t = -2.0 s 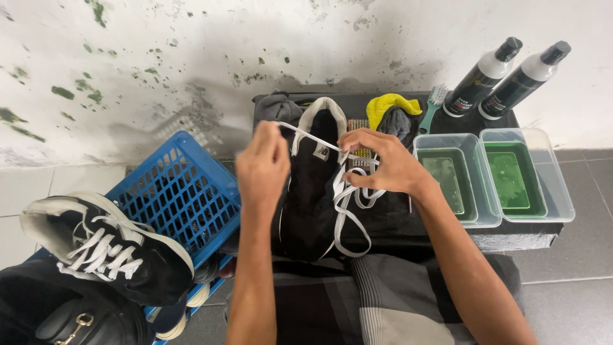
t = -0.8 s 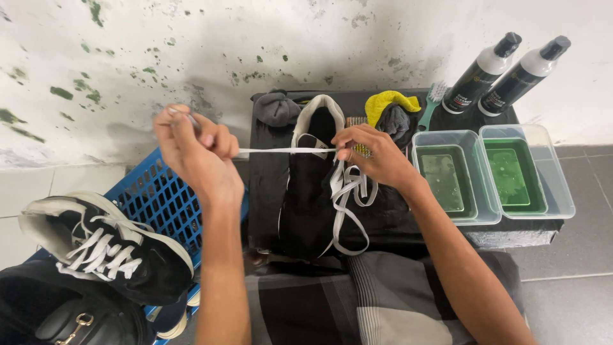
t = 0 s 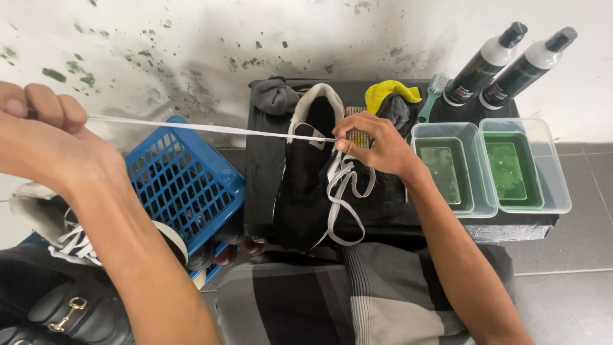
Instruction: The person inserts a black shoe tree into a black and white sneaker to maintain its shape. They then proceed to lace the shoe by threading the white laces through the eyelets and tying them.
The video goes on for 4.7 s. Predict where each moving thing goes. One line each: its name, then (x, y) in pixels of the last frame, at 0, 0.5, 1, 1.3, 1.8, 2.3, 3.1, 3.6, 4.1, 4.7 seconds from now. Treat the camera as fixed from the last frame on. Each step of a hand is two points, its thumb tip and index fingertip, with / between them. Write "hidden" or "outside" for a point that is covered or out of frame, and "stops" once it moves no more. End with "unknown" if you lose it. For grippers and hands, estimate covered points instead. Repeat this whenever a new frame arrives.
white shoelace: (335, 172) (342, 169) (342, 178) (341, 165) (343, 157) (342, 178) (338, 190) (349, 157) (343, 156) (343, 158)
black and white sneaker: (305, 171) (311, 171) (322, 177) (322, 177) (313, 165) (309, 163) stops
left hand: outside/(11, 124) (112, 133)/(129, 119) (305, 105)/(314, 104) (293, 114)/(288, 105) (290, 140)/(284, 137) (289, 143)/(287, 136) (291, 142)/(288, 130) (285, 140)/(292, 138) (275, 135)/(282, 129) (282, 137)/(285, 138)
right hand: (337, 148)/(341, 140) (337, 138)/(339, 136) (320, 155)/(321, 113) (330, 104)/(320, 94) (367, 38)/(366, 35) (315, 129)/(308, 118) (300, 136)/(300, 132) (349, 106)/(344, 105) (351, 123)/(348, 118) (342, 121)/(337, 117)

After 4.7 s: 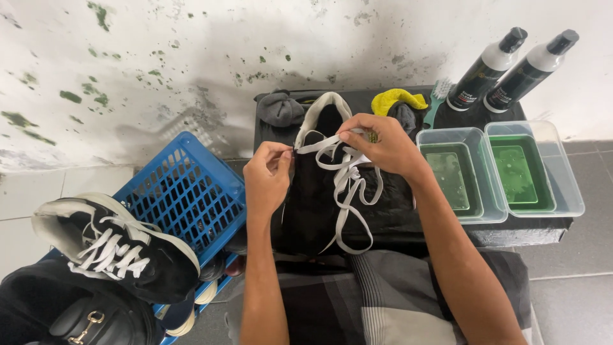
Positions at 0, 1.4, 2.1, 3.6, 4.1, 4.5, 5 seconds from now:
left hand: (286, 152)/(290, 152) (284, 161)/(289, 165) (289, 157)/(295, 148) (288, 158)/(290, 156) (292, 157)/(298, 145) (293, 154)/(295, 152) (266, 162)/(270, 159)
right hand: (345, 134)/(339, 131) (335, 138)/(333, 130) (292, 173)/(300, 167) (301, 163)/(306, 169) (301, 163)/(304, 165) (302, 162)/(305, 170) (304, 163)/(308, 169)

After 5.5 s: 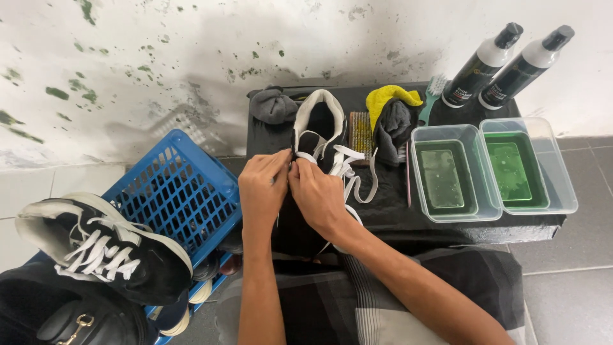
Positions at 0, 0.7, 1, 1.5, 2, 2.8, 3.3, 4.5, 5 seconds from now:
white shoelace: (344, 165) (343, 167) (344, 165) (345, 157) (343, 179) (341, 190) (340, 160) (357, 174) (348, 178)
black and white sneaker: (305, 170) (305, 171) (305, 170) (303, 174) (312, 175) (318, 159) (318, 159) (318, 159) (312, 173)
left hand: (288, 159)/(294, 151) (282, 159)/(284, 140) (287, 156)/(290, 147) (280, 154)/(287, 149) (294, 154)/(289, 140) (317, 163)/(320, 162) (336, 168)/(332, 177) (307, 149)/(311, 141) (297, 148)/(291, 141)
right hand: (295, 163)/(299, 169) (295, 165)/(297, 164) (295, 164)/(297, 164) (296, 166)/(302, 167) (362, 163)/(356, 159) (343, 172)/(345, 168) (364, 122)/(361, 116) (391, 156)/(396, 159) (341, 142)/(323, 128)

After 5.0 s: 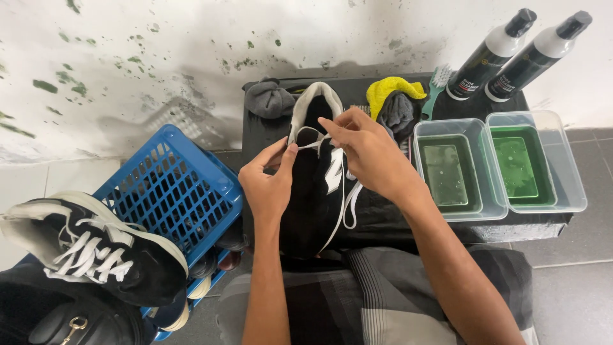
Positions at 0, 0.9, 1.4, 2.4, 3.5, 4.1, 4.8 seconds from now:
black and white sneaker: (310, 174) (308, 178) (308, 178) (319, 177) (320, 183) (323, 181) (321, 188)
left hand: (294, 146)/(288, 139) (292, 147)/(287, 141) (294, 149)/(287, 139) (313, 148)/(322, 146) (314, 145)/(315, 150) (315, 148)/(319, 148) (314, 148)/(316, 152)
right hand: (341, 139)/(322, 125) (346, 144)/(339, 140) (339, 152)/(334, 148) (337, 154)/(336, 146) (333, 152)/(327, 135) (336, 150)/(333, 149) (327, 150)/(324, 143)

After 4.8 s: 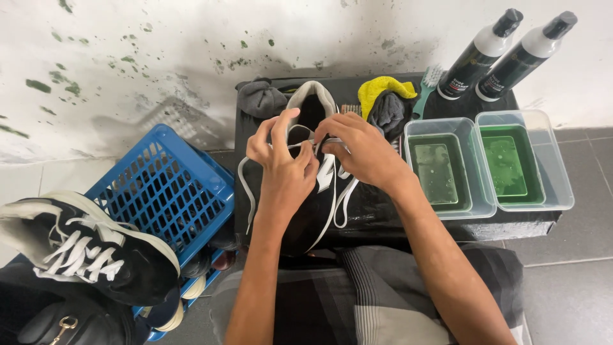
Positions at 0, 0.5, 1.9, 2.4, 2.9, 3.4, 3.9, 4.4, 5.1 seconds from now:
white shoelace: (343, 172) (344, 172) (346, 203) (345, 201) (345, 201) (345, 200) (347, 199) (344, 202) (352, 150)
black and white sneaker: (314, 182) (314, 181) (306, 181) (302, 173) (303, 173) (304, 173) (304, 171) (302, 172) (306, 168)
left hand: (308, 145)/(310, 148) (302, 139)/(309, 146) (293, 148)/(292, 133) (286, 139)/(290, 132) (287, 134)/(290, 136) (288, 136)/(289, 142) (291, 130)/(292, 124) (292, 137)/(287, 134) (287, 121)/(285, 130)
right hand: (321, 147)/(318, 140) (319, 140)/(325, 141) (302, 141)/(296, 138) (299, 141)/(299, 142) (295, 145)/(301, 136) (292, 144)/(299, 138) (307, 143)/(306, 141) (303, 143)/(296, 141) (347, 110)/(342, 107)

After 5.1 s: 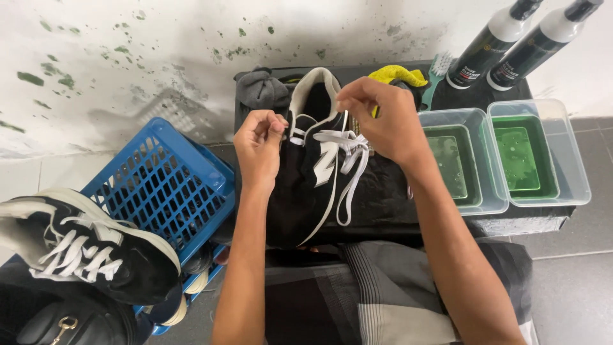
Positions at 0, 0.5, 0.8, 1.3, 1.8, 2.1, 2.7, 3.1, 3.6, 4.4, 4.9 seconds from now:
white shoelace: (351, 146) (344, 171) (345, 194) (346, 170) (345, 155) (344, 167) (351, 162) (361, 156) (358, 157) (351, 157) (351, 159)
black and white sneaker: (302, 165) (302, 165) (300, 169) (299, 168) (300, 172) (303, 171) (310, 176) (313, 172) (313, 171) (302, 168) (302, 170)
left hand: (282, 116)/(280, 126) (281, 118)/(272, 127) (279, 118)/(266, 129) (258, 109)/(242, 125) (291, 136)/(275, 130) (294, 135)/(285, 136) (331, 138)/(316, 150) (326, 144)/(315, 144) (323, 150)/(319, 143) (286, 144)/(281, 132) (287, 145)/(283, 134)
right hand: (344, 103)/(339, 100) (328, 147)/(329, 135) (291, 136)/(286, 124) (296, 123)/(298, 130) (340, 154)/(339, 138) (341, 157)/(340, 155) (359, 142)/(361, 144) (403, 102)/(406, 106) (350, 124)/(346, 117) (336, 128)/(330, 119) (340, 125)/(335, 118)

